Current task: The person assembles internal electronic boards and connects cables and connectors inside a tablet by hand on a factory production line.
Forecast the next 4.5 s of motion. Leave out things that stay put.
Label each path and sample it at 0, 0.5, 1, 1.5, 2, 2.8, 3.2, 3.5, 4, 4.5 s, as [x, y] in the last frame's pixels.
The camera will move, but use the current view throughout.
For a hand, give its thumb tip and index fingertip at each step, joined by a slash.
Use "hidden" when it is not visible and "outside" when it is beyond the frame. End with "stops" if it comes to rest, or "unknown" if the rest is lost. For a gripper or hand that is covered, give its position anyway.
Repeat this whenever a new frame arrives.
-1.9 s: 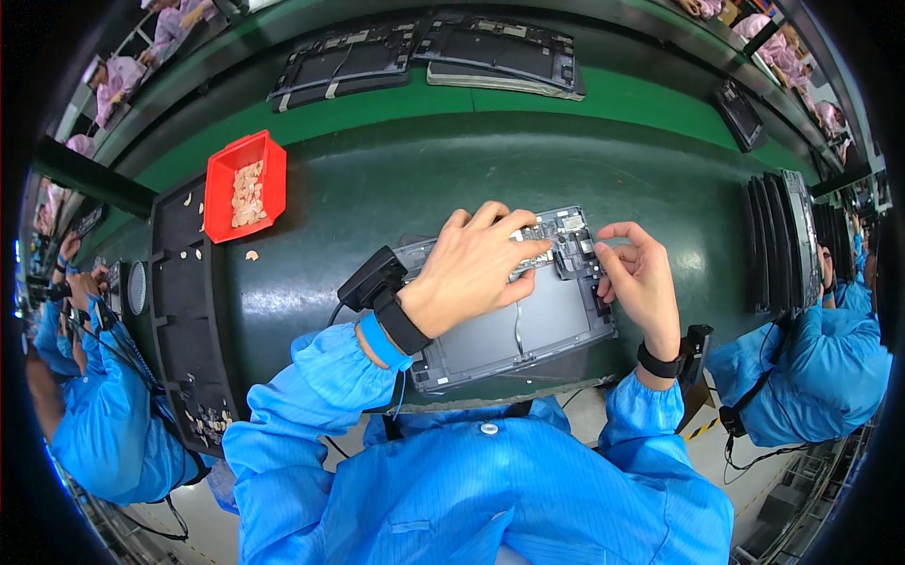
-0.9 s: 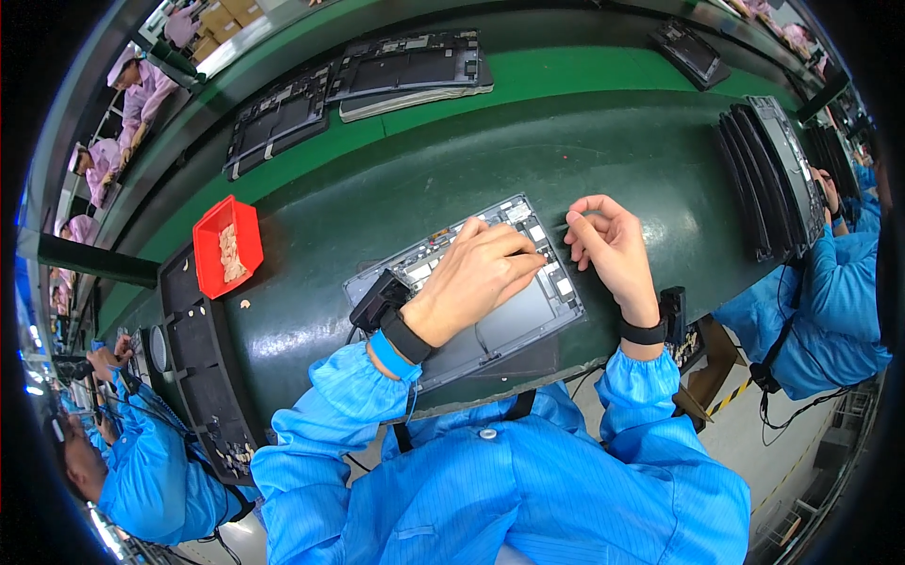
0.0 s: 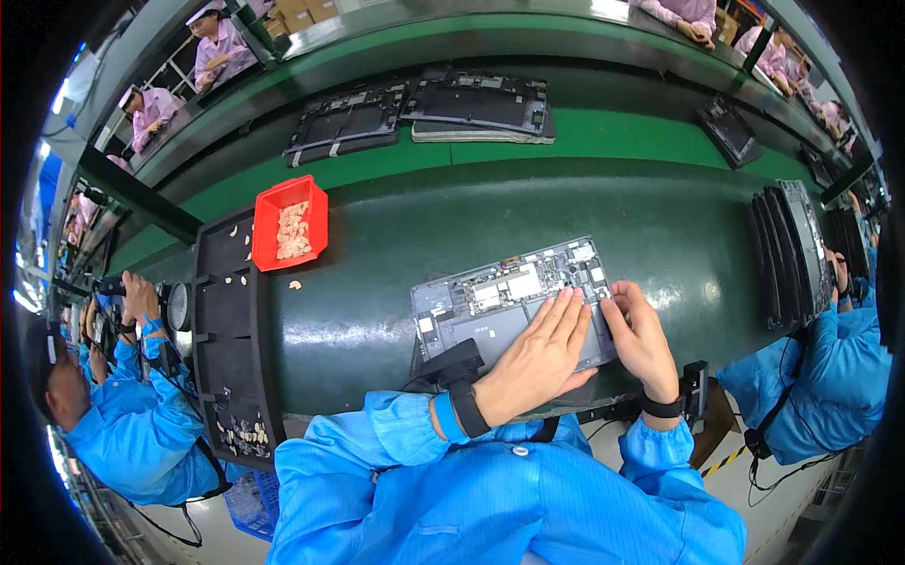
open tablet chassis on foam pad: [512, 311] [649, 141] [550, 103] stops
open tablet chassis on foam pad: [478, 105] [478, 105] [444, 104] [509, 99] [551, 262] [534, 278] stops
small black flex cable: hidden hidden hidden hidden [220, 382] [487, 226] [489, 254] [496, 249] [487, 250] [485, 268]
left hand: [591, 369]/[583, 305] [502, 351]/[492, 293] [468, 379]/[458, 339] [243, 412]/[235, 401] [220, 392]/[209, 376] [477, 253]/[475, 233] [477, 249]/[481, 235] [414, 218]/[419, 217] [472, 273]/[479, 256] [474, 267]/[480, 253]
right hand: [603, 304]/[607, 296] [709, 145]/[703, 143] [516, 106]/[559, 123] [595, 85]/[582, 82] [635, 257]/[636, 232] [506, 232]/[493, 219] [498, 256]/[486, 244] [507, 248]/[496, 240] [486, 271]/[470, 264] [491, 280]/[475, 272]

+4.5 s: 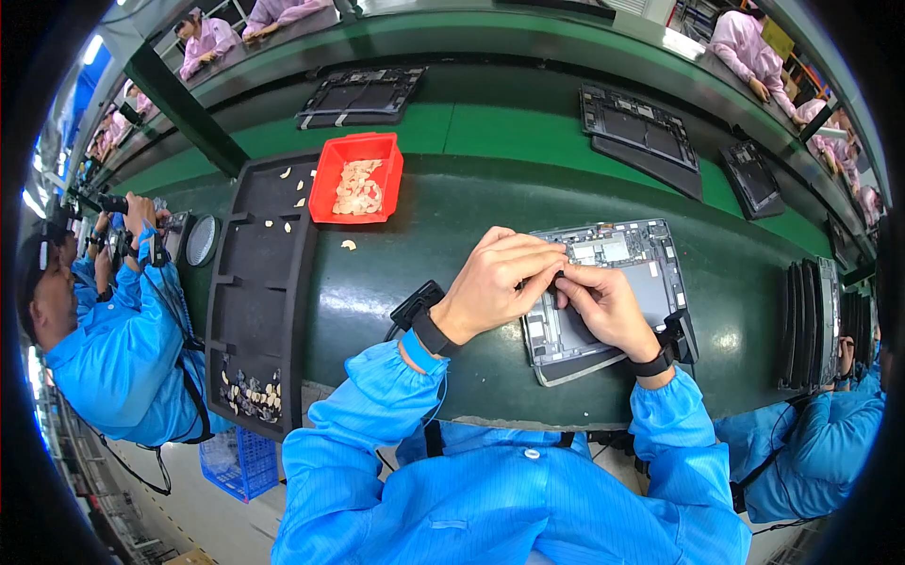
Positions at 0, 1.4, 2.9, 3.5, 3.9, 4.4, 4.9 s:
open tablet chassis on foam pad: [604, 294] [604, 294] [604, 294] [578, 286] [595, 348] [582, 346] [585, 345]
small black flex cable: [560, 274] [558, 269] hidden hidden [668, 344] [640, 315] [629, 317]
left hand: [553, 270]/[562, 258] [550, 273]/[552, 263] [541, 245]/[532, 239] [558, 265]/[554, 213] [583, 331]/[591, 277] [601, 329]/[623, 306] [600, 331]/[613, 313]
right hand: [560, 287]/[546, 275] [563, 286]/[551, 265] [557, 241]/[544, 223] [601, 212]/[593, 208] [673, 329]/[671, 323] [647, 305]/[645, 307] [636, 308]/[633, 311]

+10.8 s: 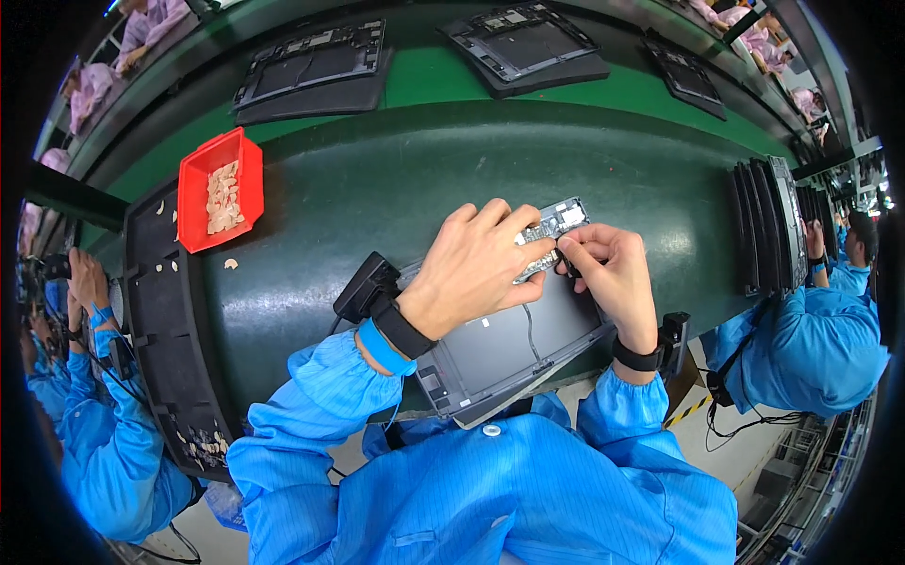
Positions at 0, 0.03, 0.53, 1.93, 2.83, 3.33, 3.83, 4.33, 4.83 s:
small black flex cable: [560, 258] [560, 258] [562, 256] hidden [559, 261] [563, 259] [581, 254] [601, 266] [600, 270]
left hand: [531, 275]/[541, 249] [531, 275]/[541, 249] [532, 273]/[545, 245] [533, 274]/[537, 250] [532, 274]/[540, 252] [534, 271]/[541, 248] [537, 272]/[545, 248] [588, 280]/[592, 259] [587, 278]/[590, 264]

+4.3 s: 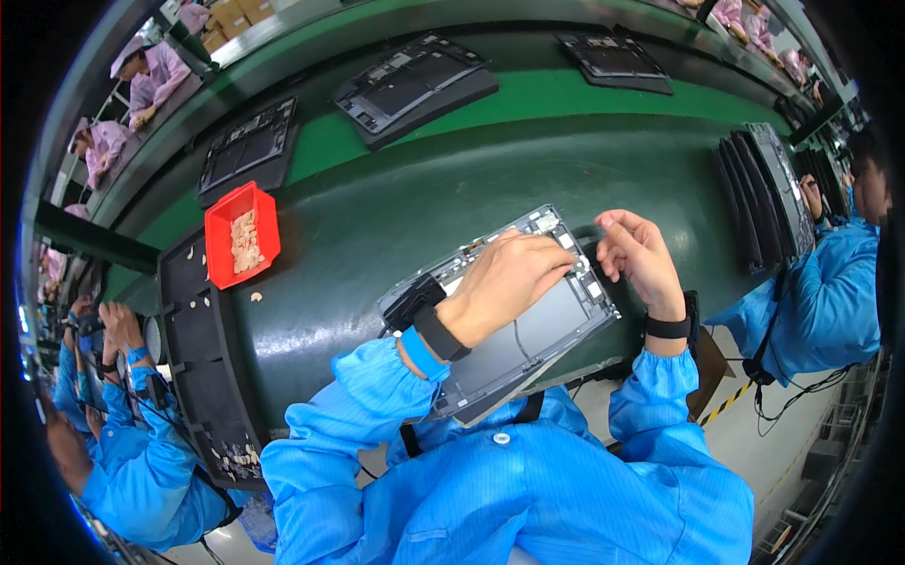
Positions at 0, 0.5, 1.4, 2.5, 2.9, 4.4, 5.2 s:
open tablet chassis on foam pad: [502, 314] [502, 314] [502, 314] [494, 294] [560, 197] hidden [331, 116]
open tablet chassis on foam pad: [412, 82] [412, 82] [412, 82] [412, 82] [412, 82] [383, 69] [517, 172]
left hand: [569, 278]/[571, 258] [568, 277]/[570, 264] [568, 279]/[569, 268] [568, 343]/[573, 275] [384, 159]/[333, 149] [350, 135]/[326, 125] [235, 442]/[221, 437]
right hand: [605, 221]/[595, 224] [610, 227]/[600, 233] [607, 226]/[598, 233] [594, 240]/[588, 244] [649, 200]/[634, 192] [523, 100]/[513, 91] [557, 113]/[549, 92]

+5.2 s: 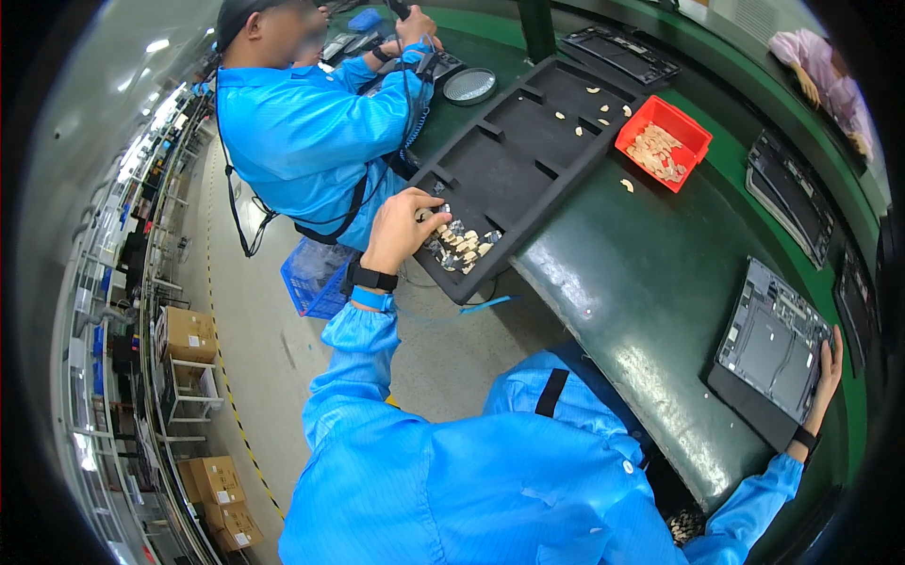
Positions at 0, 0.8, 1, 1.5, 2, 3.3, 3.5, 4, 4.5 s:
small black flex cable: [443, 213] [775, 301] [790, 328] [784, 332] [777, 338] [758, 325] [772, 325] [766, 331] [748, 322]
left hand: [445, 217]/[437, 200] [769, 289]/[771, 282] [782, 325]/[782, 321] [774, 334]/[789, 317] [772, 334]/[781, 326] [753, 306]/[762, 298] [710, 186]/[713, 174] [748, 335]/[768, 328] [747, 251]/[756, 252]
right hand: [826, 346]/[834, 328] [748, 334]/[750, 311] [779, 338]/[779, 323] [774, 345]/[783, 322] [773, 352]/[772, 332] [761, 345]/[757, 326] [771, 346]/[770, 324] [753, 339]/[747, 327] [746, 343]/[745, 326]

